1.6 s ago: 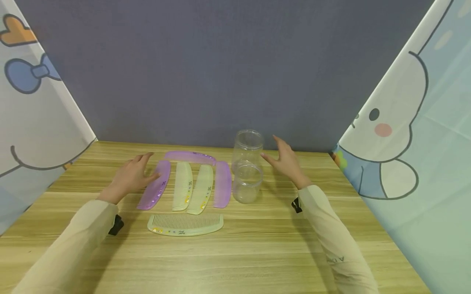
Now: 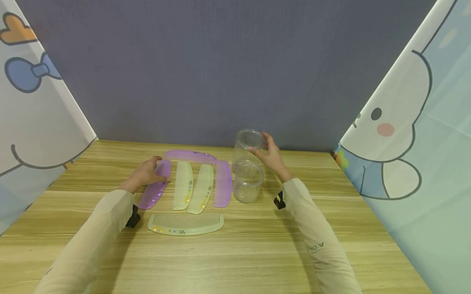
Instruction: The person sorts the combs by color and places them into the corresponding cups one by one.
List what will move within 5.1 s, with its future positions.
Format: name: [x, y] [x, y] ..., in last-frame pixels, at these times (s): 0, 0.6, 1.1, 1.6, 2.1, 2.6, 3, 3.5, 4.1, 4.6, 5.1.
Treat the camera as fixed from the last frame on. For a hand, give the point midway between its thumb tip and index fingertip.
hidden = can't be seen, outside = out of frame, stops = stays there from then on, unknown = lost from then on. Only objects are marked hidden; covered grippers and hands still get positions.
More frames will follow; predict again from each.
purple comb: [157, 185] [157, 185] [156, 185] [157, 183] [158, 180] [159, 170] [164, 162] [176, 144] [194, 125] [211, 117] [225, 108]
left hand: [159, 170] [160, 171] [160, 171] [156, 166] [154, 161] [154, 152] [158, 143] [169, 126] [185, 107] [202, 102] [216, 93]

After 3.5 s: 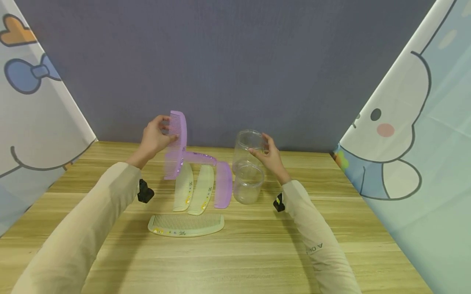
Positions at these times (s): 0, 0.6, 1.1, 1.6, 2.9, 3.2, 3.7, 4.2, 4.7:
purple comb: [177, 145] [194, 126] [211, 118] [225, 109] [244, 122] [245, 127] [246, 132] [246, 139] [244, 145]
left hand: [169, 127] [186, 108] [202, 102] [216, 94] [236, 112] [237, 116] [240, 115] [244, 119] [247, 122]

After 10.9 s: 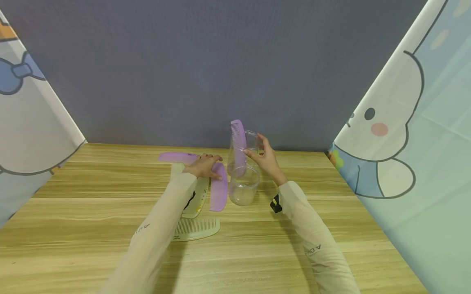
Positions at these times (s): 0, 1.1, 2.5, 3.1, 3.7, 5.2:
purple comb: [219, 186] [219, 185] [218, 177] [217, 167] [215, 149] [227, 106]
left hand: [220, 171] [219, 165] [219, 152] [216, 142] [211, 123] [213, 79]

